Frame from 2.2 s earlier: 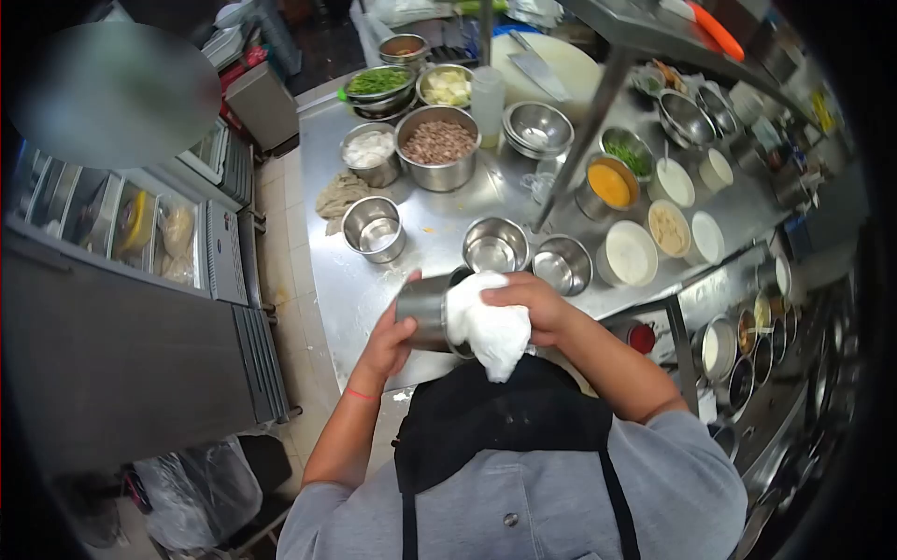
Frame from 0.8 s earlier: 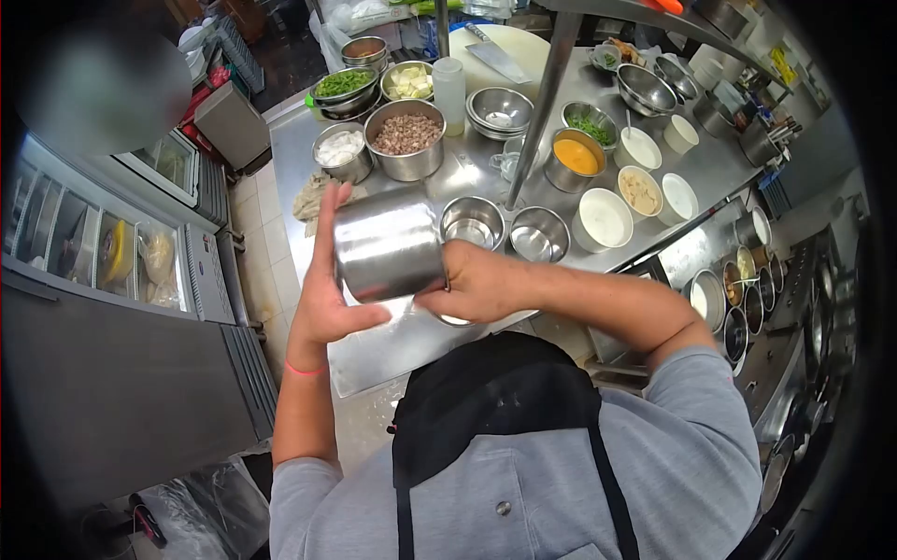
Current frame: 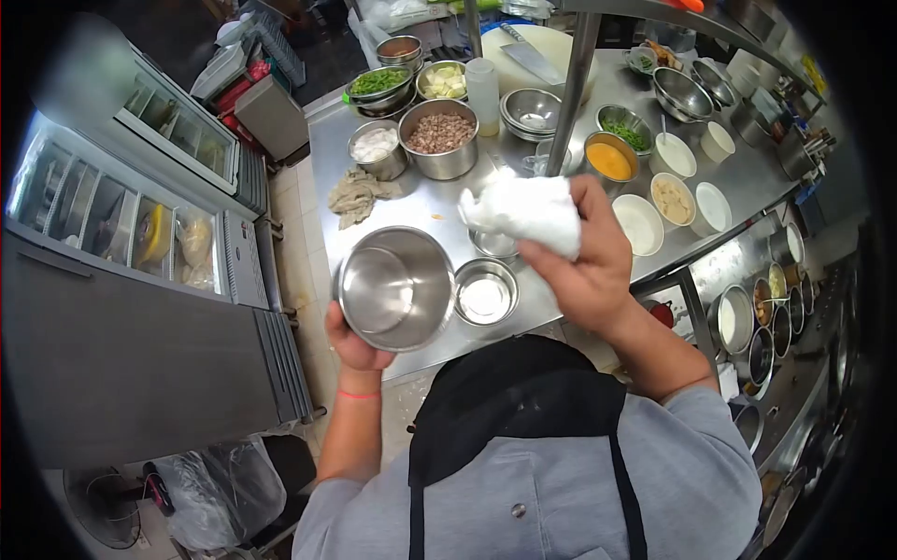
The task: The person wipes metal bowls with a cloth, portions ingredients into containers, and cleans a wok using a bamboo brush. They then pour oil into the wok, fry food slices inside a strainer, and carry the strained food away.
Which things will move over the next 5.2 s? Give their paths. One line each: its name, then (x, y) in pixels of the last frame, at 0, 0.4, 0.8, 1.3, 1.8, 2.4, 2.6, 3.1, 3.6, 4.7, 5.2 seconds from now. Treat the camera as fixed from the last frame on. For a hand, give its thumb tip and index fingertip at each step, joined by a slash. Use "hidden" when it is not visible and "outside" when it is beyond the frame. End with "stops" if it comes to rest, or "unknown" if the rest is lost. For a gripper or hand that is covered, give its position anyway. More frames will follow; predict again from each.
small steel canister: (397, 288) (416, 285) (430, 288) (404, 272) (396, 280) (380, 279) (378, 266) (364, 273) (422, 263) (415, 290) (415, 290)
white paper towel: (524, 213) (514, 235) (502, 258) (488, 287) hidden hidden hidden (436, 263) hidden (530, 300) (528, 193)
left hand: (323, 307)/(370, 260) (366, 302)/(398, 248) (432, 340)/(377, 249) (362, 291)/(400, 263) (354, 292)/(354, 248) (348, 292)/(356, 250) (378, 316)/(338, 232) (350, 300)/(355, 230) (401, 275)/(397, 231) (375, 298)/(373, 295) (352, 314)/(344, 310)
right hand: (518, 262)/(514, 229) (416, 318)/(422, 317) (392, 313)/(369, 304) (461, 313)/(442, 282) (432, 319)/(392, 306) (426, 309)/(401, 301) (395, 324)/(383, 309) (424, 273)/(408, 253) (409, 279)/(401, 274) (539, 292)/(539, 281) (541, 219)/(537, 197)

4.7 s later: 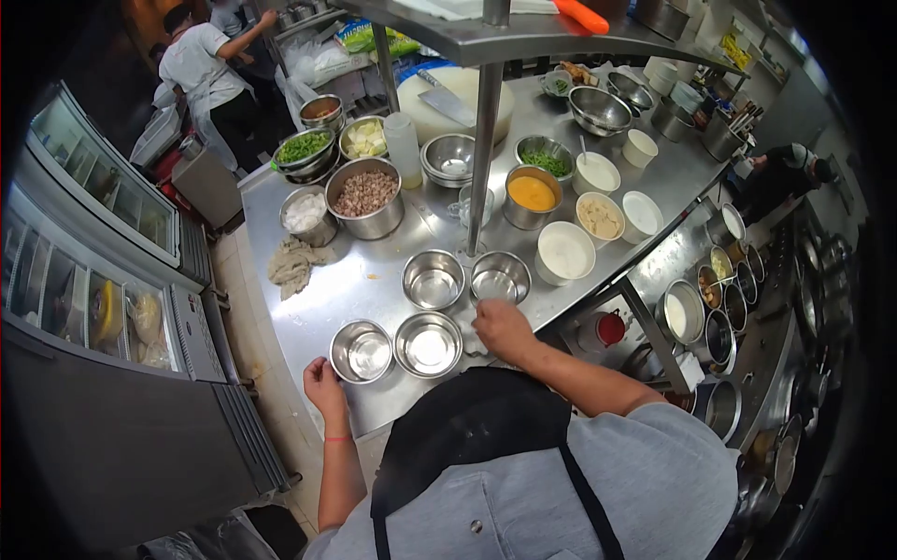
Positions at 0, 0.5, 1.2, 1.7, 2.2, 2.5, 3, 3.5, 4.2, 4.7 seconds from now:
small steel canister: (360, 351) (360, 351) (360, 351) (360, 351) (360, 351) (338, 345) (319, 357) (355, 360) (385, 363) (357, 365)
white paper towel: (475, 340) (456, 240) (421, 234) stops
white paper towel: hidden hidden outside outside (464, 147) (341, 363) (346, 388) (382, 375) hidden hidden
left hand: (326, 364)/(323, 362) (307, 383)/(298, 379) (299, 371)/(285, 362) (304, 381)/(288, 370) (299, 396)/(285, 388) (287, 395)/(277, 386) (312, 394)/(285, 329) (361, 404)/(323, 325) (411, 407)/(345, 328) (322, 369)/(341, 359)
right hand: (480, 335)/(478, 325) (467, 269)/(460, 249) outside outside (453, 190)/(450, 170) (356, 380)/(359, 379) (350, 409)/(324, 395) (385, 420)/(358, 399) (354, 389)/(334, 382) (446, 372)/(439, 370)

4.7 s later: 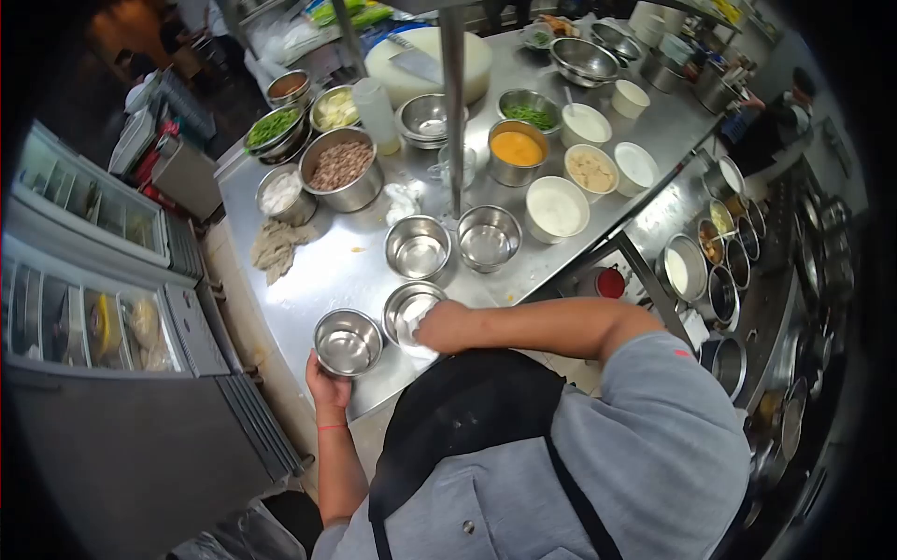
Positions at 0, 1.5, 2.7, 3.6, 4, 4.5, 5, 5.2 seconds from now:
wide steel canister: (415, 315) (401, 328) (423, 324) stops
medium steel canister: (418, 248) (418, 248) (394, 227) (358, 278) (382, 306) (369, 296) (424, 245) (431, 242)
white paper towel: hidden hidden hidden (394, 329) (402, 310) (415, 282) (431, 245) (489, 261)
left hand: (312, 352)/(330, 338) (356, 331)/(384, 297) (362, 330)/(319, 291) (361, 303)/(327, 248) (362, 305)/(359, 275) (390, 345)/(326, 267) (346, 326)/(283, 283) (351, 310)/(305, 273)
right hand: (439, 343)/(432, 340) (404, 333)/(403, 321) (412, 258)/(412, 258) (399, 344)/(376, 323) (391, 302)/(377, 298) (392, 301)/(356, 284) (441, 269)/(446, 235) (519, 274)/(514, 270)

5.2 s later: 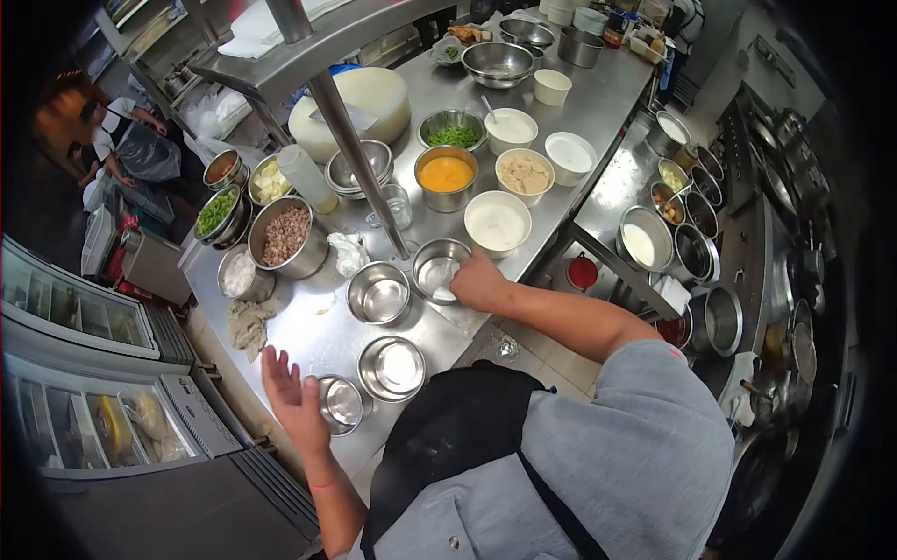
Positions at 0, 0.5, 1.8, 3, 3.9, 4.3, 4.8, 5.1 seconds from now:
medium steel canister: (442, 269) (383, 349) (383, 394) (463, 303) (471, 309) (460, 307) (472, 298) (476, 291)
white paper towel: (444, 291) hidden (431, 392) (344, 251) stops
white paper tub for white powder: (569, 157) (569, 157) (569, 157) (569, 157) (572, 163) (575, 174) (582, 197) (530, 240)
left hand: (311, 378)/(268, 353) (341, 341)/(368, 314) (387, 434)/(335, 366) (411, 326)/(415, 296) (465, 327)/(464, 319) (455, 330)/(453, 317) (468, 317)/(440, 304) (478, 307)/(443, 298)
right hand: (473, 298)/(469, 294) (426, 355)/(425, 346) (376, 408)/(362, 405) (492, 285)/(500, 297) (589, 179)/(588, 182) (593, 187)/(591, 190) (620, 209)/(597, 198) (573, 225)/(553, 217)

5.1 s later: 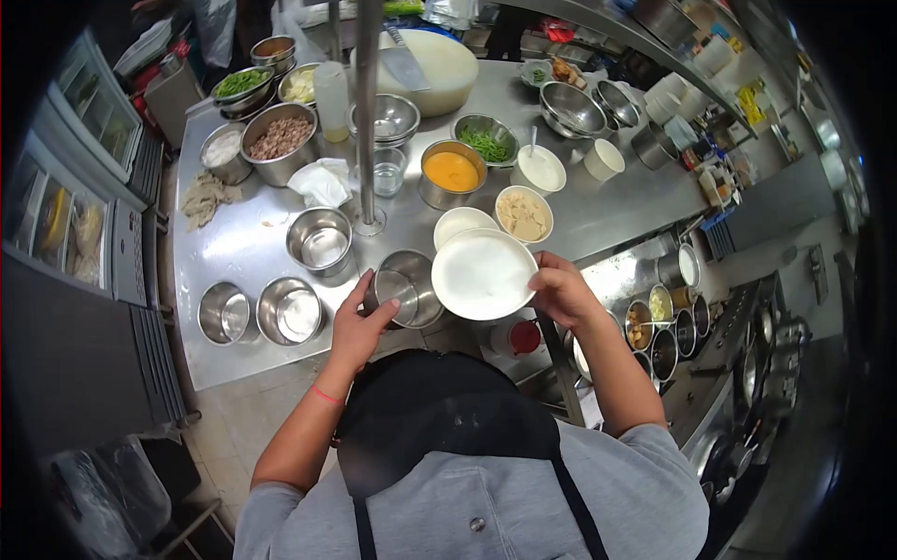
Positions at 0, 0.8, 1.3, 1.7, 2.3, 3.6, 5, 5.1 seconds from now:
medium steel canister: (406, 290) (397, 283) (397, 277) (399, 279) (409, 269) stops
white paper tub for white powder: (484, 274) (433, 266) (422, 259) (427, 250) (423, 251) (420, 237) (539, 295) (631, 312)
left hand: (395, 305)/(373, 277) (403, 301)/(374, 273) (393, 291)/(372, 268) (374, 286)/(369, 294) (378, 271)/(378, 285) (380, 271)/(386, 284) (465, 289)/(459, 286) (453, 291)/(448, 286)
right hand: (534, 286)/(521, 268) (468, 256)/(476, 236) (446, 253)/(460, 226) (446, 245)/(459, 217) (429, 255)/(441, 218) (426, 254)/(435, 210) (575, 345)/(576, 335) (652, 341)/(646, 333)

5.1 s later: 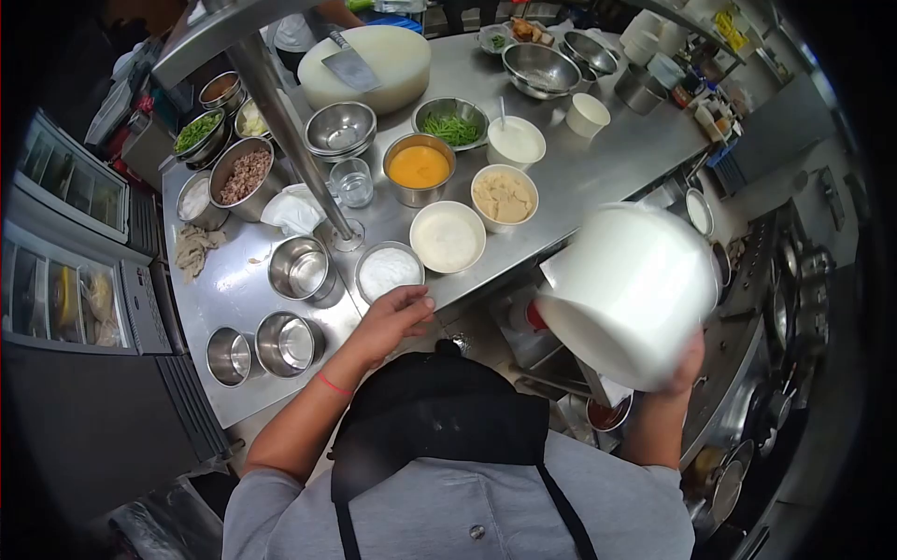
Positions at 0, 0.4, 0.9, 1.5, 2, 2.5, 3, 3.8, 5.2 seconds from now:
wide steel canister: (289, 343) (289, 343) (289, 343) (289, 343) (289, 343) (289, 343) (289, 343) (293, 335) (305, 331)
white paper tub for white powder: (626, 294) (642, 335) (633, 185) (568, 183) stops
white paper tub of tan powder: (503, 197) (503, 197) (503, 197) (504, 196) (532, 210) (504, 237) (314, 350) (279, 319) (271, 329)
left hand: (428, 301)/(429, 293) (389, 339)/(391, 318) (365, 360)/(367, 342) (358, 390)/(356, 377) (364, 384)/(361, 373) (405, 357)/(400, 330) (302, 364)/(305, 341) (275, 354)/(283, 363) (284, 351)/(294, 360)
right hand: (653, 328)/(645, 319) (602, 311)/(590, 306) (646, 232)/(647, 219) (522, 223)/(523, 238) (552, 233)/(544, 238) (554, 258)/(548, 267) (353, 333)/(346, 316) (291, 321)/(298, 250) (296, 333)/(276, 262)

